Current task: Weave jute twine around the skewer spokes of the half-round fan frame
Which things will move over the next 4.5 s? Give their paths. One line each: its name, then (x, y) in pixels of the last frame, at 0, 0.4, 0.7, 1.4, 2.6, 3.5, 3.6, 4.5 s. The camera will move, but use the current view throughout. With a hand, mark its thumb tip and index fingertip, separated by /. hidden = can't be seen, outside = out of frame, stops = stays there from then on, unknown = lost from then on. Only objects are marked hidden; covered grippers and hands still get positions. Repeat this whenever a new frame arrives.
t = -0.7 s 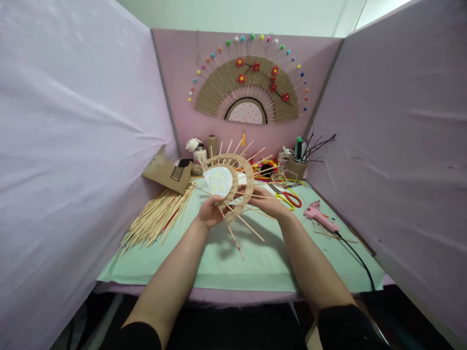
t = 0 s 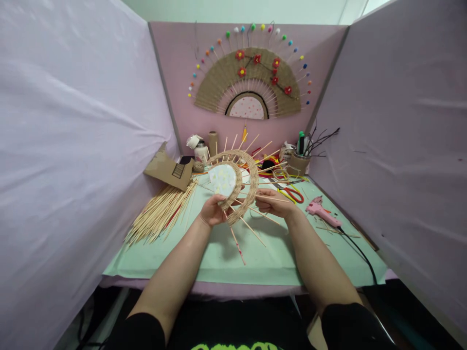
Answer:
half-round skewer fan frame: (232, 182) (222, 179) (213, 181) (226, 189) (220, 187) (232, 197) stops
jute twine strand: (259, 198) (261, 190) (261, 191) (258, 190) (262, 188) stops
left hand: (225, 199)/(242, 189) (217, 196)/(230, 191) (211, 196)/(221, 194) (216, 207)/(230, 200) (215, 195)/(219, 188) (221, 208)/(227, 202) (222, 211)/(228, 205) (223, 203)/(223, 191)
right hand: (256, 195)/(256, 198) (267, 189)/(267, 186) (269, 187)/(269, 183) (258, 186)/(262, 183) (266, 181)/(268, 180) (265, 183)/(268, 182) (263, 184)/(266, 182) (269, 182)/(272, 181)

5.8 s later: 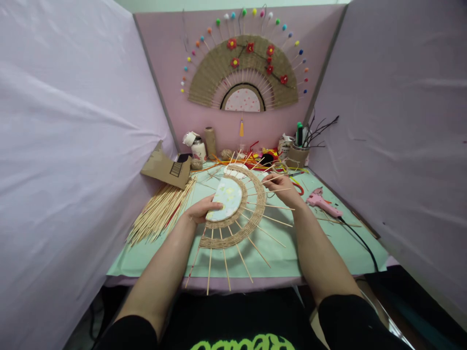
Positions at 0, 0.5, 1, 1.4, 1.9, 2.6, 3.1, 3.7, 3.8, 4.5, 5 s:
half-round skewer fan frame: (236, 204) (233, 202) (226, 213) (226, 215) (229, 221) (230, 223) (230, 225) (232, 229) (233, 229) (234, 234) (238, 236)
jute twine strand: (266, 183) (264, 183) (258, 190) (267, 186) (267, 184) (255, 185) (256, 186) (265, 179) (265, 180) (260, 184) (253, 188)
left hand: (223, 208)/(230, 197) (218, 206)/(225, 195) (212, 217)/(219, 203) (213, 220)/(221, 206) (213, 225)/(224, 209) (212, 226)/(226, 209) (211, 227)/(226, 208) (213, 230)/(229, 212) (214, 229)/(229, 212) (215, 234)/(231, 215) (220, 238)/(236, 221)
right hand: (263, 182)/(263, 184) (260, 183)/(266, 188) (259, 188)/(262, 190) (271, 179)/(274, 177) (273, 177)/(275, 174) (256, 186)/(259, 180) (254, 184)/(256, 184) (268, 174)/(267, 176) (269, 173)/(268, 176) (259, 180)/(258, 183) (249, 187)/(249, 190)

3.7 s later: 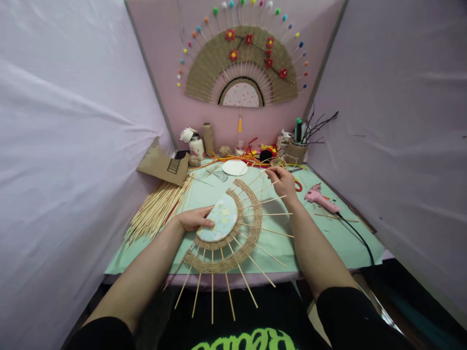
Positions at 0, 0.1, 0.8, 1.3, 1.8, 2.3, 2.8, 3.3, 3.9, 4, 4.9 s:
half-round skewer fan frame: (231, 226) (231, 226) (233, 231) (237, 233) (238, 233) (238, 232) (244, 234) (243, 235) (240, 234) (239, 233) (230, 236)
jute twine strand: (263, 176) (264, 176) (259, 180) (252, 185) (255, 183) (259, 178) (267, 172) (259, 186) (260, 191) (259, 187) (253, 195)
left hand: (212, 227)/(228, 209) (213, 227)/(228, 209) (214, 232)/(230, 212) (219, 235)/(234, 218) (251, 182)/(251, 186) (253, 183)/(251, 180) (260, 185)/(258, 182) (257, 183)/(254, 179) (255, 180)/(253, 179) (252, 180)/(251, 179) (242, 182)/(243, 182)
right hand: (267, 171)/(266, 172) (268, 170)/(267, 172) (258, 177)/(257, 180) (248, 184)/(248, 187) (251, 182)/(250, 185) (261, 176)/(261, 179) (272, 167)/(272, 164) (253, 191)/(257, 193) (260, 196)/(260, 195) (260, 195)/(259, 190) (255, 195)/(255, 198)

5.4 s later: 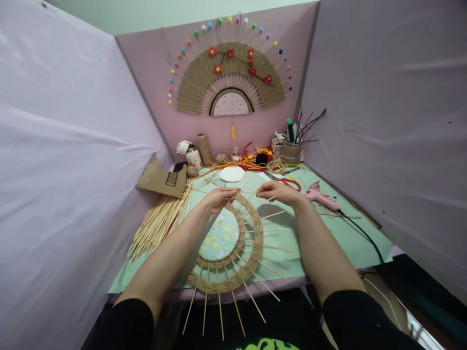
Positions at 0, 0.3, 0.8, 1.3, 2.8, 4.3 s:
half-round skewer fan frame: (231, 244) (234, 245) (232, 245) (226, 244) (223, 247) (217, 248)
jute twine strand: (252, 195) (259, 181) (259, 182) (250, 193) (247, 193) (243, 199)
left hand: (238, 192)/(241, 190) (242, 193)/(245, 191) (241, 194)/(243, 192) (225, 186)/(231, 186) (224, 198)/(224, 193) (216, 202)/(218, 196)
right hand: (257, 195)/(258, 196) (261, 177)/(264, 181) (263, 178)/(264, 181) (253, 183)/(255, 196) (253, 193)/(251, 190) (249, 194)/(253, 200)

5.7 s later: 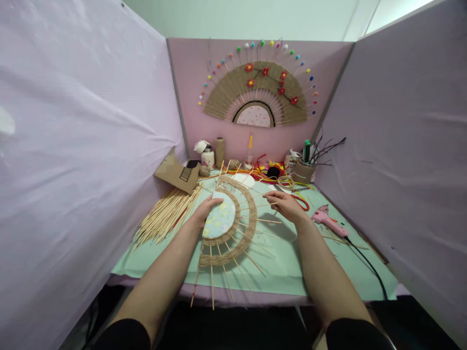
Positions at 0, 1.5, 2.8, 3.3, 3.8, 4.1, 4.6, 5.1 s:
half-round skewer fan frame: (230, 221) (227, 215) hidden (221, 207) (219, 204) (216, 202) (215, 200) (222, 200)
jute twine strand: (263, 197) (256, 203) (263, 196) (251, 203) (259, 202) (258, 194) (260, 194) (250, 206)
right hand: (267, 197)/(264, 197) (266, 187)/(252, 202) (275, 184)/(263, 194) (262, 191)/(250, 203) (268, 189)/(256, 199) (267, 193)/(259, 194) (270, 189)/(263, 192) (250, 209)/(246, 209)

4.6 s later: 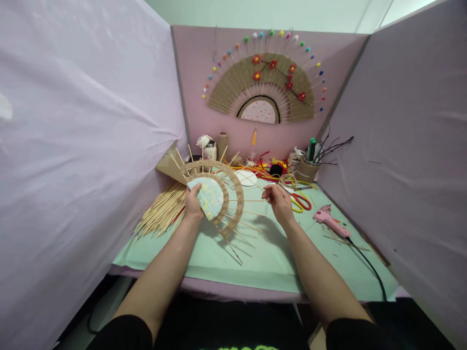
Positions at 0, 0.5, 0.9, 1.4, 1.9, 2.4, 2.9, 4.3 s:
half-round skewer fan frame: (217, 195) (224, 196) (223, 197) (229, 193) (215, 183) (212, 179) (213, 179) (216, 166)
jute twine strand: (263, 191) (252, 203) (252, 200) (263, 200) (268, 190) (264, 186) (254, 199) (281, 186)
left hand: (201, 184)/(196, 178) (209, 184)/(208, 181) (208, 188)/(211, 185) (226, 199)/(229, 192) (218, 193)/(219, 182) (218, 191)/(216, 179) (220, 191)/(217, 178) (226, 176)/(223, 166)
right hand: (274, 187)/(266, 189) (252, 206)/(248, 206) (251, 203)/(247, 199) (262, 192)/(258, 196) (271, 188)/(268, 189) (272, 189)/(267, 190) (256, 201)/(252, 202) (288, 187)/(279, 188)

